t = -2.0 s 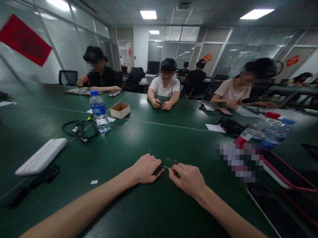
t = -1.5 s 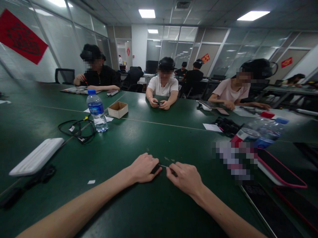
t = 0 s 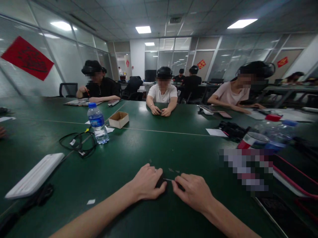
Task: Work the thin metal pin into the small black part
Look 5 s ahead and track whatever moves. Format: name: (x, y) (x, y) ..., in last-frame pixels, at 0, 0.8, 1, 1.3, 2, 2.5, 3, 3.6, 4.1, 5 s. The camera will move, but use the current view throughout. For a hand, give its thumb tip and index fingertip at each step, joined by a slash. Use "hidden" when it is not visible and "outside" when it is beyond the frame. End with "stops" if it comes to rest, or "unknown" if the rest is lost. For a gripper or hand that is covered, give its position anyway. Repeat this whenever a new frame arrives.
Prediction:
thin screwdriver with dark green handle: (175, 182) (174, 181) (175, 181) (174, 181) (180, 176) (191, 173) (160, 164) (161, 159) (174, 165) (177, 179)
right hand: (176, 181)/(177, 185) (174, 180)/(176, 184) (174, 180)/(176, 183) (174, 181)/(175, 185) (181, 177)/(177, 164) (197, 179)/(193, 176) (160, 156)/(156, 164) (164, 153)/(157, 160) (175, 159)/(169, 165) (176, 180)/(176, 181)

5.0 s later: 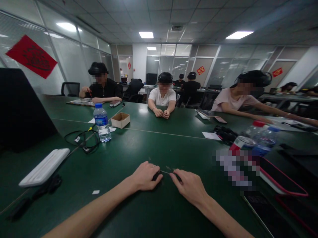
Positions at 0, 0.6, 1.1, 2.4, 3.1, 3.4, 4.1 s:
thin screwdriver with dark green handle: (173, 175) (172, 179) (171, 172) (171, 180) (173, 181) (173, 181) (170, 182)
small black part: (157, 175) (156, 176) (157, 174) (158, 180) (157, 179) (158, 181) (158, 182)
left hand: (162, 176)/(157, 175) (162, 177)/(157, 176) (163, 175)/(158, 172) (163, 180)/(157, 179) stops
right hand: (172, 175)/(172, 177) (173, 178)/(171, 178) (174, 177)/(169, 172) (170, 179)/(173, 182) (171, 181)/(175, 184) stops

